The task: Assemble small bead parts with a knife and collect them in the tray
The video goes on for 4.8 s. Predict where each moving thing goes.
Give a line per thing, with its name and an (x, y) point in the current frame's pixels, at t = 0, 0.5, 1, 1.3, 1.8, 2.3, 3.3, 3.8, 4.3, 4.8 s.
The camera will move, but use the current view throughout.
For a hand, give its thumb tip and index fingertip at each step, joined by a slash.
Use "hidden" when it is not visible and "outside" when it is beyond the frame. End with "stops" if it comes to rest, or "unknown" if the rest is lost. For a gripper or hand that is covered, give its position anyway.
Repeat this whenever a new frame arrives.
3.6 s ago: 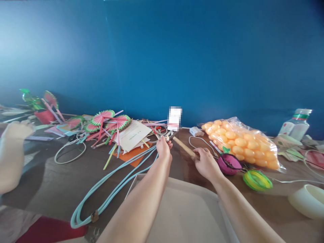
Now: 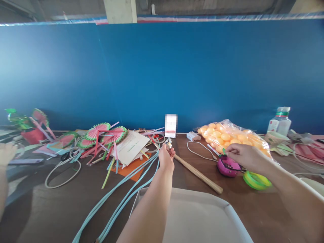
left hand: (164, 143)/(167, 146) (165, 142)/(167, 146) (161, 140)/(164, 140) (162, 140)/(163, 140) (161, 139)/(163, 140) (161, 140)/(162, 139) (162, 139)/(163, 141) stops

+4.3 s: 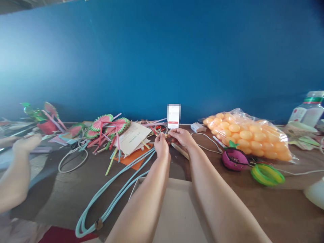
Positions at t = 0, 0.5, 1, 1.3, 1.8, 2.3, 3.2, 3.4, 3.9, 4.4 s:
wooden-handled hammer: (185, 155) (185, 155) (190, 162) (189, 161) (178, 153) stops
right hand: (167, 133)/(170, 133) (177, 138)/(179, 140) (193, 166)/(188, 164) (192, 170)/(189, 170) (167, 130)/(167, 128) (173, 128)/(173, 126) (170, 128)/(172, 131) (169, 129)/(171, 132) (169, 133)/(169, 132) (167, 134)/(169, 134)

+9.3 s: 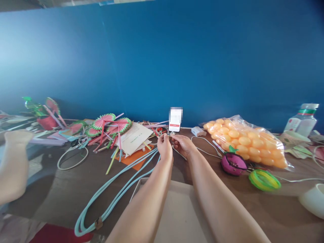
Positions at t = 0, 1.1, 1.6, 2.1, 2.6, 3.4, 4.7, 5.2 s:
wooden-handled hammer: (182, 156) (182, 156) (182, 156) hidden hidden hidden (193, 154) (193, 150)
left hand: (166, 134)/(167, 134) (166, 133)/(167, 134) (166, 133)/(168, 135) (167, 134)/(168, 136) (167, 132)/(168, 135) (166, 133)/(169, 136) (158, 136)/(160, 137) (159, 134)/(162, 136)
right hand: (170, 134)/(173, 138) (170, 134)/(173, 138) (170, 134)/(173, 138) (170, 135)/(173, 138) (172, 131)/(175, 136) (172, 130)/(174, 135) (176, 137)/(175, 133) (175, 136)/(173, 132)

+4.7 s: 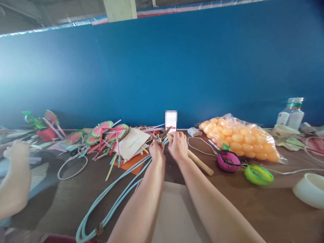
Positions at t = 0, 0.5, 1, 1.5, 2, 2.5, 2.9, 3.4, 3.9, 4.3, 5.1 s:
wooden-handled hammer: (189, 154) (188, 150) (188, 151) (188, 151) (189, 151) (189, 152) (189, 154) (190, 152) (190, 151) (189, 151) (194, 162)
light blue looped cord with metal clasps: (118, 189) (118, 189) (118, 190) (118, 189) (118, 189) (117, 190) (118, 189) (118, 189) (119, 189) (119, 189) (122, 181)
right hand: (171, 139)/(171, 135) (170, 138)/(168, 135) (170, 139)/(168, 135) (170, 139)/(168, 135) (169, 139)/(168, 135) (170, 139)/(168, 135) (170, 140)/(167, 137) (171, 140)/(168, 136) (170, 139)/(169, 135) (170, 139)/(168, 136) (174, 150)/(171, 150)

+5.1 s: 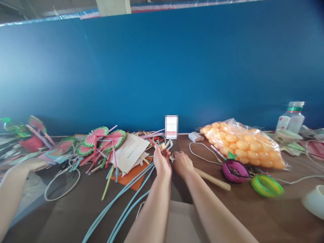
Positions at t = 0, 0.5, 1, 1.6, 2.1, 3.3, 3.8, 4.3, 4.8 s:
light blue looped cord with metal clasps: (122, 200) (126, 194) (130, 192) (129, 204) (126, 204) (125, 195) (125, 193) (127, 193) (125, 195)
left hand: (156, 145)/(160, 148) (162, 145)/(166, 147) (168, 146)/(171, 146) (171, 147)/(172, 145) (171, 146)/(172, 146) (171, 147)/(172, 150) stops
right hand: (177, 159)/(173, 158) (174, 155)/(172, 155) (175, 142)/(173, 146) (174, 145)/(171, 144) (173, 146)/(172, 146) (231, 159)/(232, 161) (240, 174)/(236, 173) stops

